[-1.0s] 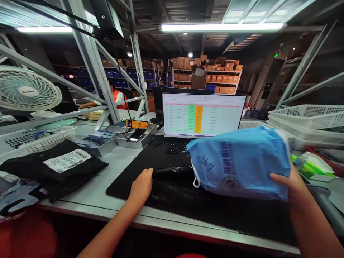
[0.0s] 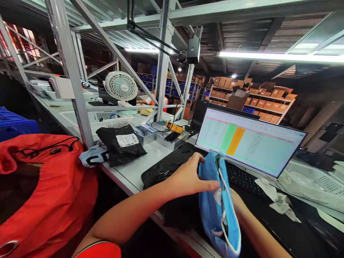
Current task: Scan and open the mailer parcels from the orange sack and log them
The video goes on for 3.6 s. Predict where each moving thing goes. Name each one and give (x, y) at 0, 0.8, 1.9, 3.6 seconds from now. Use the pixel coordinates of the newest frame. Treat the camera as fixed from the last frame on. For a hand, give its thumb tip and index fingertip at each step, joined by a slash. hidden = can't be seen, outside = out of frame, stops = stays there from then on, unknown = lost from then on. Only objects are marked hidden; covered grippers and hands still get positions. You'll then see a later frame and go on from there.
blue drawstring bag: (219, 204) (247, 210) (261, 218) (181, 172)
pale blue pouch bundle with black marking: hidden (257, 205) hidden (281, 232)
left hand: (219, 186)/(207, 167) (220, 180)/(228, 182) (278, 234)/(269, 231) (167, 153)/(161, 160)
right hand: (217, 186)/(209, 191) (276, 206)/(274, 182) (268, 227)/(285, 202) (304, 234)/(294, 238)

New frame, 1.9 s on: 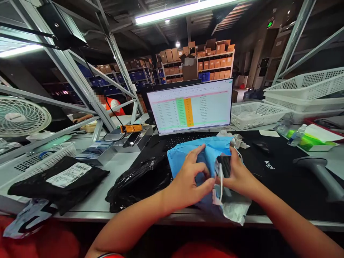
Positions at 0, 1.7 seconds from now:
blue drawstring bag: (205, 172) (146, 170)
left hand: (212, 179)/(207, 181) (116, 165)/(118, 173)
right hand: (213, 174)/(224, 146) (244, 158)/(241, 164)

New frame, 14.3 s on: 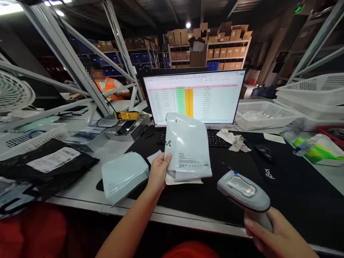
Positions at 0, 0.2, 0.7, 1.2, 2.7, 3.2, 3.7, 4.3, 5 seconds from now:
pale blue pouch bundle with black marking: (187, 148) (179, 153) (117, 166) (115, 169) stops
gray barcode scanner: hidden (239, 192) (220, 179) (206, 167) hidden (287, 170) stops
flat white sachet: (170, 166) (170, 166) (170, 166) (170, 166) (195, 190) (200, 189) (202, 185) stops
left hand: (172, 153)/(174, 153) (163, 160)/(166, 159) (96, 173)/(96, 172) (114, 184)/(105, 174) (183, 177)/(187, 180) (191, 175)/(193, 170) (187, 155)/(188, 152) (167, 139)/(167, 138) (172, 142)/(169, 139)

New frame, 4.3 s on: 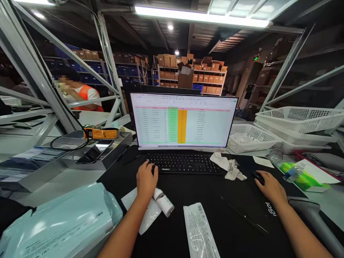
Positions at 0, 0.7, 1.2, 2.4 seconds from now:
right hand: (257, 178)/(257, 172) (255, 177)/(255, 172) (256, 178)/(257, 171) (218, 183)/(214, 177)

